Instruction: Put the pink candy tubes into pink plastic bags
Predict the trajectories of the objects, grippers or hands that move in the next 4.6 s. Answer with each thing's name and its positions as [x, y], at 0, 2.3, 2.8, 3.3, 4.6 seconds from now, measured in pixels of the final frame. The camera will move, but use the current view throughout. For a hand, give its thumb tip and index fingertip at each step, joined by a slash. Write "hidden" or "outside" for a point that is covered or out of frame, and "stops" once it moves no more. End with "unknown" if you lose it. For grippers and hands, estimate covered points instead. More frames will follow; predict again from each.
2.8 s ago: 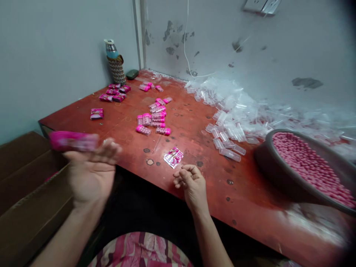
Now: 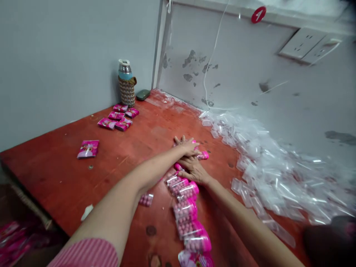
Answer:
bunch of pink-capped candy tubes: [185, 185] [195, 171] stops
right hand: [179, 172]/[175, 159] outside outside outside [219, 231]/[221, 223]

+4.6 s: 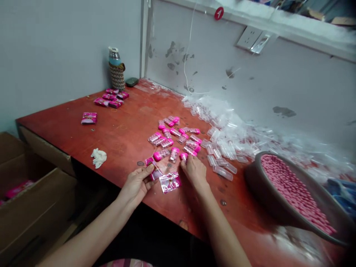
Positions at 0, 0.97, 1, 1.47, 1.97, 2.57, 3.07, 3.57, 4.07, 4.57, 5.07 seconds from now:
pink-capped candy tube: [184, 159] [170, 183] [170, 183] [173, 182] [176, 182] [175, 182] [173, 185] [174, 187] [168, 189] [170, 192] [173, 195]
pink printed plastic sleeve: [152, 168] [165, 162] [166, 162] [169, 162] [173, 163] [172, 164] [168, 167] [172, 167] [172, 169] [173, 172] [177, 173]
left hand: [152, 167]/[152, 166] [162, 166]/[163, 169] [162, 166]/[163, 168] [174, 170]/[172, 176] [179, 174]/[177, 180] [177, 176]/[177, 183] [173, 178]/[176, 186] [178, 179]/[176, 189] [168, 173]/[172, 185] [169, 183]/[174, 187] [176, 189]/[180, 188]
right hand: [185, 160]/[187, 159] [175, 184]/[169, 182] [175, 183]/[169, 181] [178, 182]/[170, 183] [181, 183]/[176, 181] [181, 184]/[180, 181] [179, 187]/[178, 184] [180, 189]/[178, 186] [185, 190]/[181, 186] [180, 192]/[179, 185] [184, 191]/[182, 191]

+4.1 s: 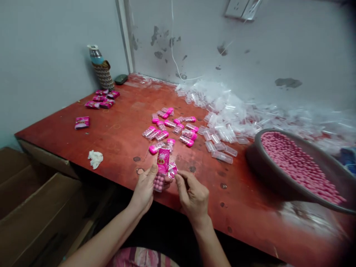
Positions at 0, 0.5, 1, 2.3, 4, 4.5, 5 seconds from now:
pink-capped candy tube: [160, 179] [162, 182] [165, 184] [170, 186] [154, 164] [167, 167] [169, 169]
pink printed plastic sleeve: [163, 159] [164, 162] [168, 163] [171, 164] [150, 149] [162, 151] [166, 152]
left hand: [159, 164]/[165, 174] [160, 173]/[167, 176] [166, 178]/[172, 177] [173, 187]/[176, 180] [157, 165]/[160, 162] [168, 168]/[171, 167] [167, 161]/[169, 168]
right hand: [176, 178]/[173, 174] [173, 180]/[171, 173] [176, 179]/[174, 179] [181, 179]/[179, 178] unknown

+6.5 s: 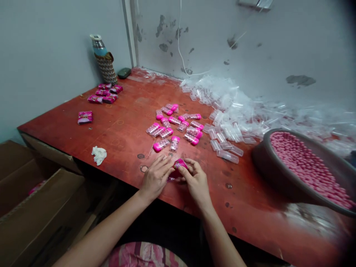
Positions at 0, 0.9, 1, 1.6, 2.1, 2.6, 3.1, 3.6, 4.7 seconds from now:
pink-capped candy tube: [175, 144] [175, 144] [175, 144] [174, 143] [182, 145] [177, 172] stops
pink printed plastic sleeve: [179, 167] [162, 164] [164, 164] [152, 164] [145, 159] [157, 160] [163, 160] [163, 157] [171, 152]
left hand: [172, 170]/[177, 160] [162, 167]/[161, 159] [165, 168]/[166, 160] [156, 166]/[155, 171] [148, 157]/[150, 158] [156, 156]/[156, 157] [167, 158]/[167, 160] [170, 158]/[172, 159] [178, 164]/[179, 169]
right hand: [183, 167]/[185, 161] [173, 162]/[176, 152] [170, 164]/[173, 153] [171, 142]/[178, 140] [182, 143]/[182, 145] [184, 173]/[174, 167] [175, 177]/[185, 161] [174, 177]/[184, 161] [180, 179]/[184, 165]

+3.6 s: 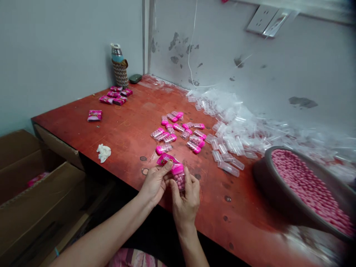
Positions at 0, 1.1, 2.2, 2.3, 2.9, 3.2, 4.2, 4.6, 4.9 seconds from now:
pink-capped candy tube: [179, 177] [181, 178] [174, 188] [171, 184] [140, 162] [33, 183] hidden hidden hidden
pink printed plastic sleeve: [168, 161] [176, 157] [175, 172] [171, 169] [131, 157] [34, 176] hidden hidden hidden
pink-capped candy tube: [194, 148] [194, 148] [194, 148] [194, 148] [194, 148] [194, 148] [194, 148] [193, 149] [195, 158]
pink printed plastic sleeve: hidden hidden hidden hidden hidden hidden [179, 176] [164, 174] [162, 168]
left hand: [173, 163]/[175, 164] [181, 169]/[181, 175] [177, 180]/[177, 187] [174, 178]/[175, 185] [133, 169]/[140, 170] [132, 167]/[134, 154] [179, 177]/[181, 180] [167, 170]/[165, 174] [163, 165]/[162, 168]
right hand: [175, 183]/[187, 168] [181, 185]/[185, 171] [179, 182]/[178, 181] [179, 183]/[175, 183] [171, 185]/[173, 184] [198, 180]/[194, 183] [186, 169]/[186, 165] [193, 151]/[188, 145] [204, 158]/[206, 155]

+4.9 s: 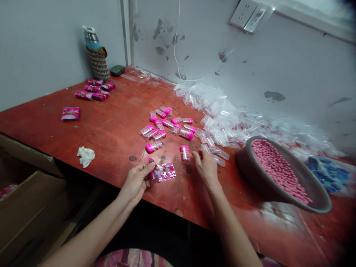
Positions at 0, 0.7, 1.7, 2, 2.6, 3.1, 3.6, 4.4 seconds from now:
pink-capped candy tube: [185, 154] [165, 184] [172, 182] [173, 177] [113, 162] hidden hidden hidden
pink printed plastic sleeve: [154, 168] [153, 163] [167, 161] [172, 163] [99, 157] hidden hidden hidden
crumpled white cloth: [86, 156] [86, 156] [86, 156] [86, 156] [86, 156] [86, 156] [86, 156] [74, 165]
left hand: [155, 164]/[153, 168] [151, 160]/[151, 161] [173, 172]/[171, 178] [176, 175]/[176, 182] [113, 168]/[123, 164] [165, 174]/[169, 165] [166, 169]/[167, 167] [103, 154]/[99, 143]
right hand: [194, 153]/[196, 149] [166, 186]/[165, 185] [169, 184]/[169, 183] [171, 183]/[173, 180] [168, 179]/[171, 177] [187, 175]/[186, 178] [185, 174]/[183, 176] [183, 178]/[183, 176]

